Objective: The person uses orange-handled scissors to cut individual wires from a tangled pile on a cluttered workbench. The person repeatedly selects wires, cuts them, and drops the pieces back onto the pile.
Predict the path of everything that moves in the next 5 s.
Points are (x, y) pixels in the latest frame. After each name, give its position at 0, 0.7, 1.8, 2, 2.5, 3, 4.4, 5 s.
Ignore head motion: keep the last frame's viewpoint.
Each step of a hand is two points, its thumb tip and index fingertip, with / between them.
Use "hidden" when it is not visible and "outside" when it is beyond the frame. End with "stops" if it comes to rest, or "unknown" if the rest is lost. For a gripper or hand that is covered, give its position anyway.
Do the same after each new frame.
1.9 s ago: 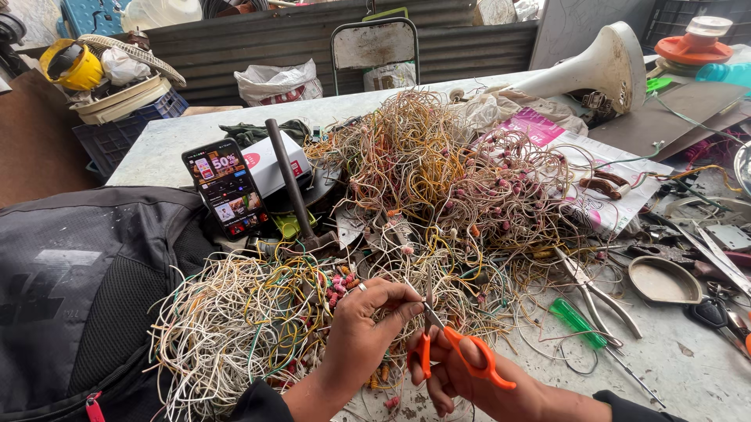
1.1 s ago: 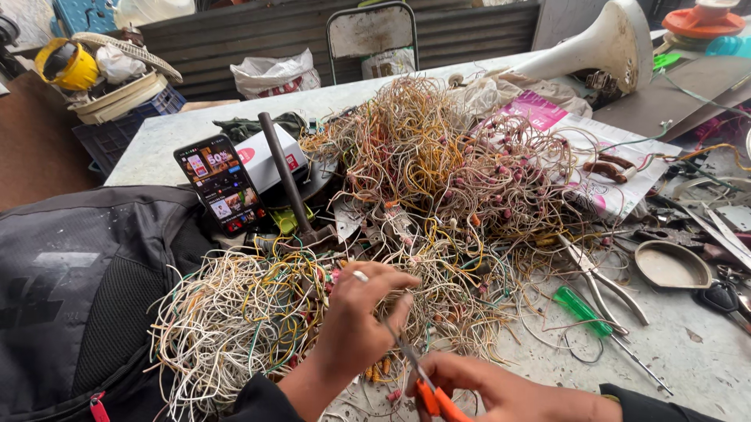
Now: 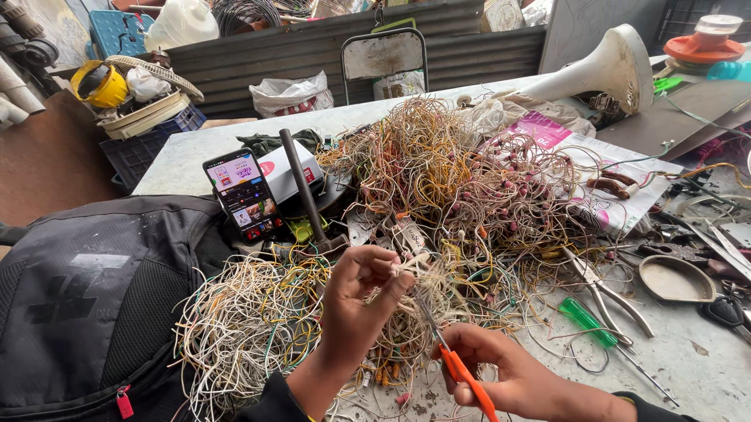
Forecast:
orange-handled scissors: (452, 358) (459, 340) (459, 332) (459, 329) (457, 325) (456, 324) (466, 322) (462, 326)
tangled bunch of whitish wires: (419, 293) (421, 304) (434, 310) (435, 312) (431, 315) (422, 312) (437, 319) (435, 318)
left hand: (406, 282)/(391, 261) (416, 290)/(414, 274) (417, 288)/(423, 275) (419, 289)/(427, 277) (413, 284)/(426, 275) (392, 269)/(407, 265) (418, 289)/(430, 288) (420, 292)/(432, 288)
right hand: (452, 398)/(435, 358) (456, 365)/(441, 336) (455, 360)/(459, 299) (451, 354)/(458, 291) (464, 353)/(459, 292) (462, 354)/(452, 290) (474, 349)/(462, 285) (459, 356)/(458, 299)

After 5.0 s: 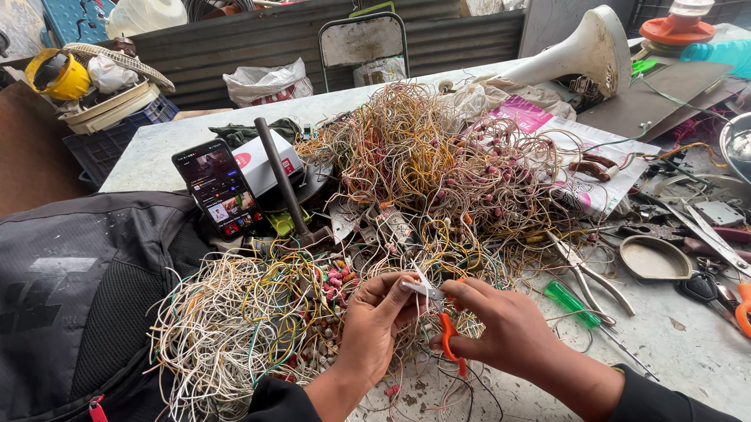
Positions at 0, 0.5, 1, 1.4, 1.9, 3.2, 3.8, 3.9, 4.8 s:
orange-handled scissors: (445, 314) (446, 309) (446, 318) (446, 311) (447, 312) (473, 302) (476, 288) (464, 299) (482, 288)
tangled bunch of whitish wires: (418, 307) (416, 304) (420, 308) (417, 304) (415, 299) (435, 310) (436, 310) (437, 312) (438, 304)
left hand: (402, 282)/(414, 277) (404, 283)/(409, 270) (417, 297)/(422, 284) (409, 288)/(413, 277) (404, 281)/(404, 265) (438, 314)/(435, 300) (434, 307)/(432, 293) (435, 311)/(433, 298) (423, 290)/(426, 282)
right hand: (442, 343)/(440, 287) (447, 339)/(440, 290) (431, 354)/(444, 287) (434, 346)/(439, 291) (430, 345)/(440, 296) (447, 322)/(457, 283) (454, 318)/(448, 283) (445, 324)/(437, 288) (461, 298)/(464, 266)

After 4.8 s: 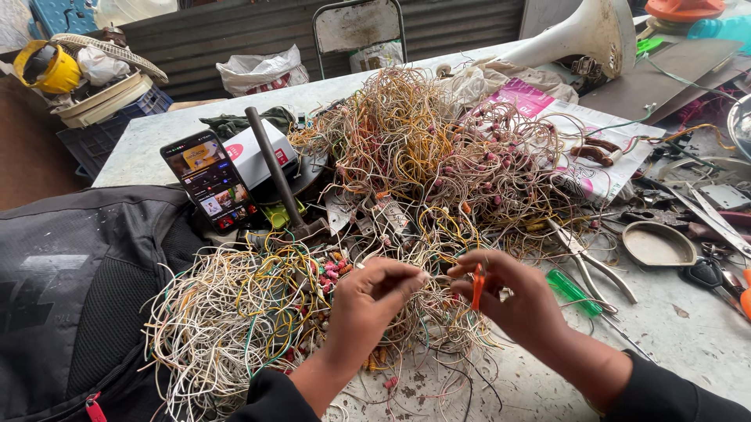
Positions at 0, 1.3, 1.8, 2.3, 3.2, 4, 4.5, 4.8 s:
orange-handled scissors: (479, 281) (445, 321) (438, 321) (439, 326) (457, 306) (464, 303) (459, 310) (446, 323)
tangled bunch of whitish wires: (434, 299) (422, 300) (412, 296) (410, 297) (397, 298) (392, 295) (386, 292) (395, 291)
left hand: (418, 285)/(421, 277) (415, 287)/(412, 272) (413, 284)/(410, 263) (416, 290)/(414, 262) (385, 268)/(385, 242) (360, 247)/(374, 247) (311, 240)/(315, 223) (376, 300)/(385, 258)
right hand: (458, 292)/(460, 260) (428, 355)/(441, 307) (420, 351)/(436, 323) (420, 356)/(436, 325) (436, 337)/(439, 298) (443, 334)/(445, 293) (439, 340)/(438, 285) (437, 358)/(433, 301)

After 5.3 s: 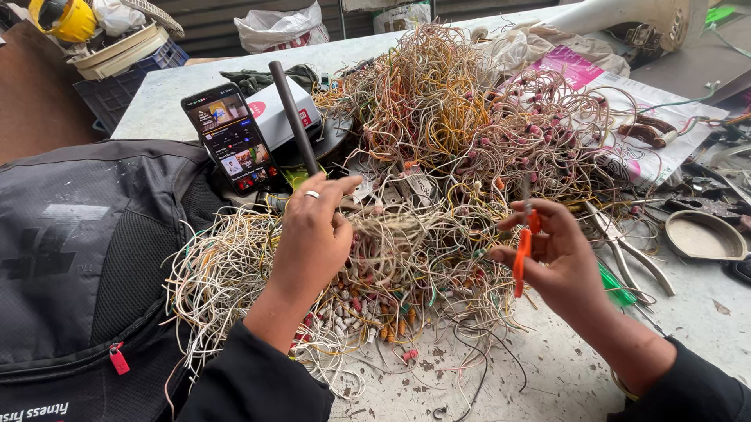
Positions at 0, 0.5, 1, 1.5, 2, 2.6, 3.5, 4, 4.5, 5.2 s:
orange-handled scissors: (526, 232) (511, 255) (477, 284) (473, 283) (474, 274) (476, 276) (478, 274) (473, 276) (474, 281) (478, 276)
tangled bunch of whitish wires: (397, 244) (415, 245) (407, 261) (407, 259) (412, 263) (441, 273) (437, 273) stops
left hand: (339, 212)/(356, 175) (412, 265)/(408, 203) (378, 219)/(376, 199) (388, 221)/(394, 203) (408, 226)/(411, 219) (451, 280)/(453, 269) (440, 258)/(432, 224) (438, 260)/(442, 233) (446, 270)/(447, 247) (438, 256)/(437, 239)
right hand: (499, 256)/(514, 211) (484, 280)/(494, 228) (459, 313)/(460, 260) (457, 313)/(459, 259) (457, 304)/(468, 243) (460, 303)/(474, 244) (466, 298)/(480, 253) (456, 306)/(470, 253) (453, 320)/(468, 256) (455, 301)/(481, 279)

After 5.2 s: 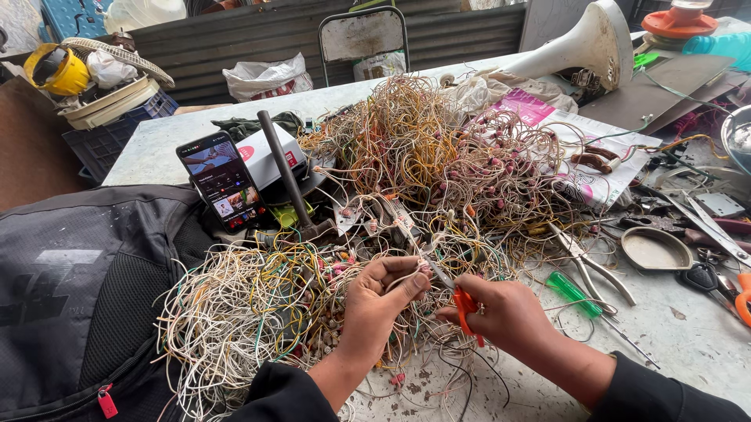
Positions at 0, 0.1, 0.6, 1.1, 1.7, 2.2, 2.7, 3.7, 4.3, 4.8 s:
orange-handled scissors: (459, 295) (459, 296) (455, 300) (455, 301) (457, 301) (461, 305) (458, 331) (454, 320) (457, 317) (459, 313)
left hand: (419, 277)/(418, 262) (414, 273)/(417, 261) (421, 282)/(424, 264) (424, 286)/(423, 270) (423, 284)/(422, 270) (415, 276)/(420, 265) (414, 274)/(407, 272) (409, 269)/(404, 268) (401, 268)/(403, 240) (401, 262)/(405, 244)
right hand: (439, 321)/(462, 298) (438, 322)/(459, 297) (437, 339)/(451, 277) (437, 340)/(449, 278) (439, 331)/(460, 301) (442, 335)/(464, 313) (439, 357)/(458, 341) (447, 346)/(446, 339) (439, 349)/(451, 324) (439, 340)/(467, 321)

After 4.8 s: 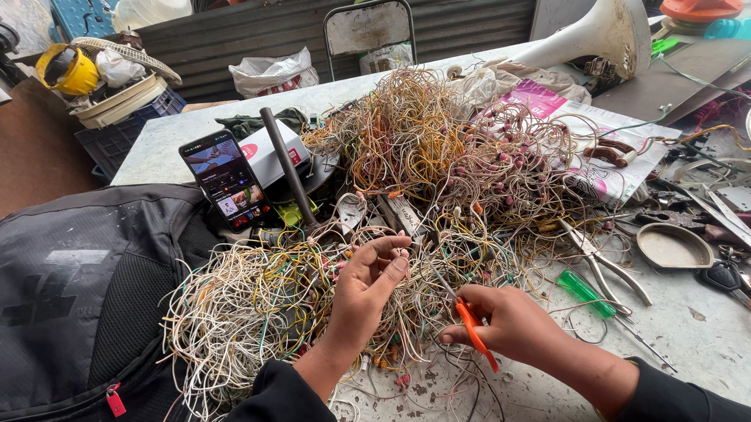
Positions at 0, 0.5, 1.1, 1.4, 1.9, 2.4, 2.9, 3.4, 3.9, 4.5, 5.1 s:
orange-handled scissors: (465, 313) (458, 335) (458, 326) (452, 343) (453, 335) (457, 326) (459, 323) (464, 321) (485, 284) (475, 299) (465, 312)
left hand: (403, 262)/(408, 244) (397, 265)/(398, 251) (406, 268)/(405, 253) (407, 270)/(404, 257) (412, 273)/(411, 261) (427, 285)/(427, 271) (424, 282)/(430, 271) (427, 285)/(432, 272) (390, 263)/(392, 254) (407, 254)/(405, 225) (378, 252)/(383, 246)
right hand: (444, 341)/(473, 321) (448, 368)/(449, 350) (456, 350)/(449, 347) (443, 372)/(443, 360) (437, 368)/(446, 350) (442, 361)/(447, 333) (452, 350)/(440, 333) (446, 355)/(458, 331) (467, 306)/(464, 305) (456, 326)/(450, 303) (446, 343)/(445, 318)

